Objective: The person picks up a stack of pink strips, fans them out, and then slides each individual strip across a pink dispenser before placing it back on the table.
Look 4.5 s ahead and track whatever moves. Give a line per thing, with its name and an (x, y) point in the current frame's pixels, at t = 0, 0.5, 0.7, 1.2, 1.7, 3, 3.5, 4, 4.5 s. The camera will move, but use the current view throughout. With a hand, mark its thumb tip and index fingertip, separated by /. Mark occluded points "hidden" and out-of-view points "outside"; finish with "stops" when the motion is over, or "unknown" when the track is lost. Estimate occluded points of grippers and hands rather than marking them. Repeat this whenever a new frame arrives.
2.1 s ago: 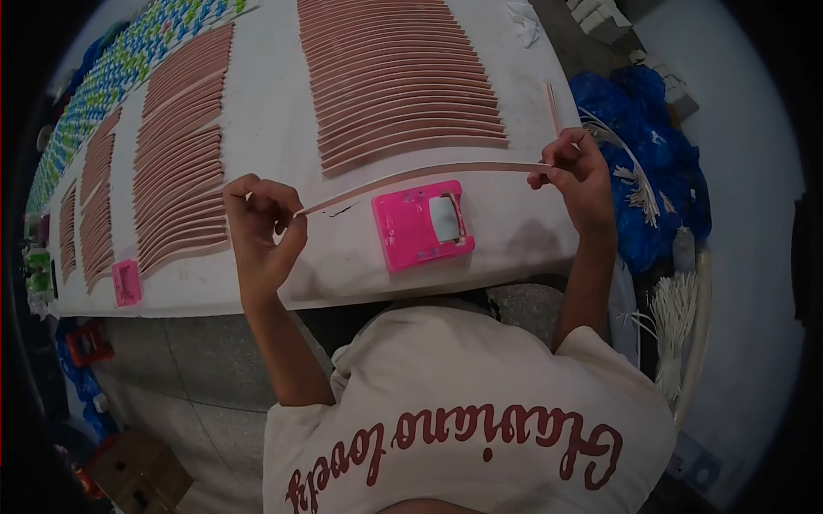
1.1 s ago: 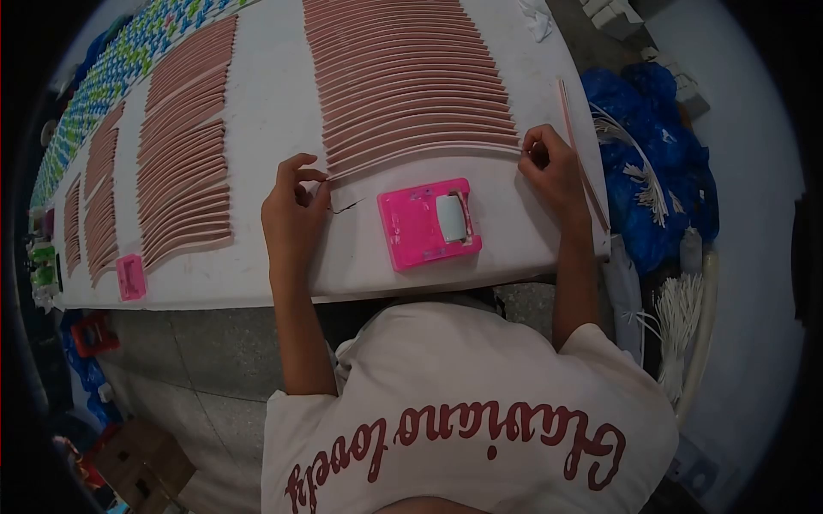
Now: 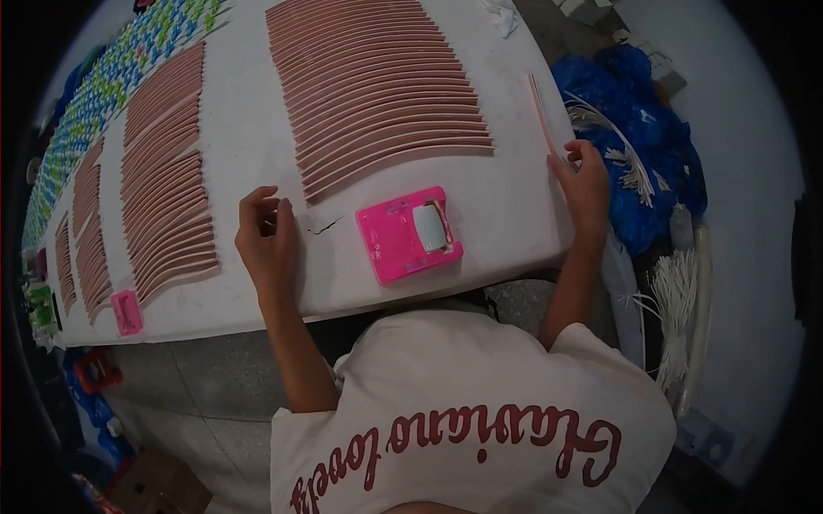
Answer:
long pink strip: (552, 144) (556, 138) (440, 121) (284, 229) (319, 184) (375, 238) (482, 211) (571, 213) (492, 193)
left hand: (284, 203)/(273, 190) (274, 205)/(263, 194) (308, 214)/(291, 187) (204, 261)/(210, 250) unknown
right hand: (555, 154)/(566, 149) (573, 153)/(574, 151) (523, 178)/(523, 168) (438, 224)/(421, 217) (421, 230)/(400, 226) (503, 218)/(464, 218) (588, 202)/(562, 194) (651, 207)/(652, 196) (610, 177)/(625, 166)

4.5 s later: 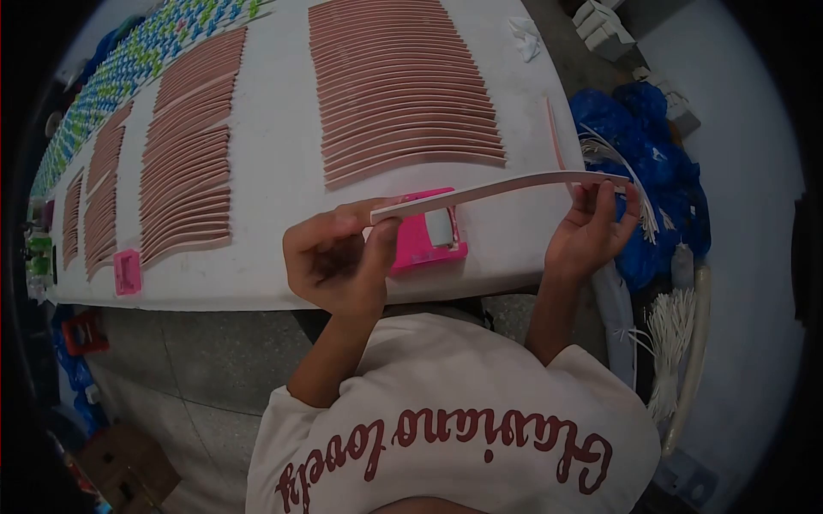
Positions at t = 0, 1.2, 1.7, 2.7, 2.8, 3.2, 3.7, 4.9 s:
long pink strip: (502, 186) (417, 163) stops
long pink strip: (559, 157) (559, 157) (559, 157) (559, 157) (559, 157) (559, 157) (561, 167) (275, 233)
left hand: (394, 227)/(363, 217) (313, 205)/(299, 185) (321, 204)/(310, 195) (321, 202)/(314, 191) (321, 202)/(313, 192) (321, 203)/(313, 192) (308, 206)/(300, 196) (192, 250)/(173, 232)
right hand: (611, 189)/(626, 182) (520, 179)/(524, 167) (509, 183)/(512, 170) (511, 175)/(515, 166) (511, 175)/(515, 166) (511, 175)/(515, 166) (565, 177)/(572, 175) (437, 220)/(420, 210)

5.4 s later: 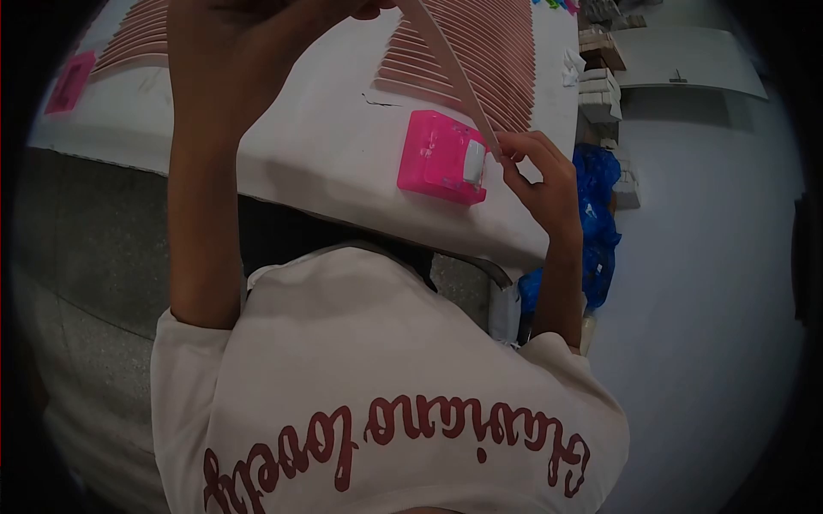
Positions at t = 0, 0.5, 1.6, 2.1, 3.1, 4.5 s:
long pink strip: (451, 62) (454, 73) (436, 128) (509, 162) (612, 134) (539, 161)
left hand: outside outside (353, 99)/(356, 91) (443, 132)/(451, 125) (543, 142)/(542, 140) (390, 109)/(414, 91)
right hand: (501, 159)/(498, 139) (488, 160)/(489, 139) (520, 185)/(504, 164) (563, 211)/(554, 191) (575, 224)/(590, 207) (600, 215)/(595, 212)

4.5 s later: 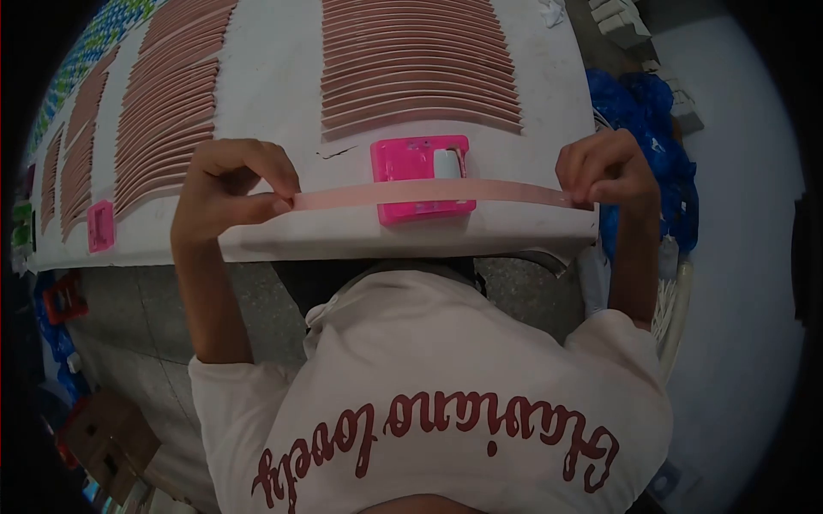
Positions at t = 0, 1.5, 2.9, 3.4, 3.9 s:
long pink strip: (433, 190) (442, 161) (514, 114) (430, 120) (431, 117)
left hand: (278, 210)/(283, 188) (338, 174)/(347, 163) (379, 144)/(361, 132) (301, 164)/(265, 153) (317, 160)/(298, 133)
right hand: (598, 195)/(587, 194) (547, 168)/(525, 159) (622, 161)/(624, 155) (568, 142)/(574, 131) (543, 154)/(550, 139)

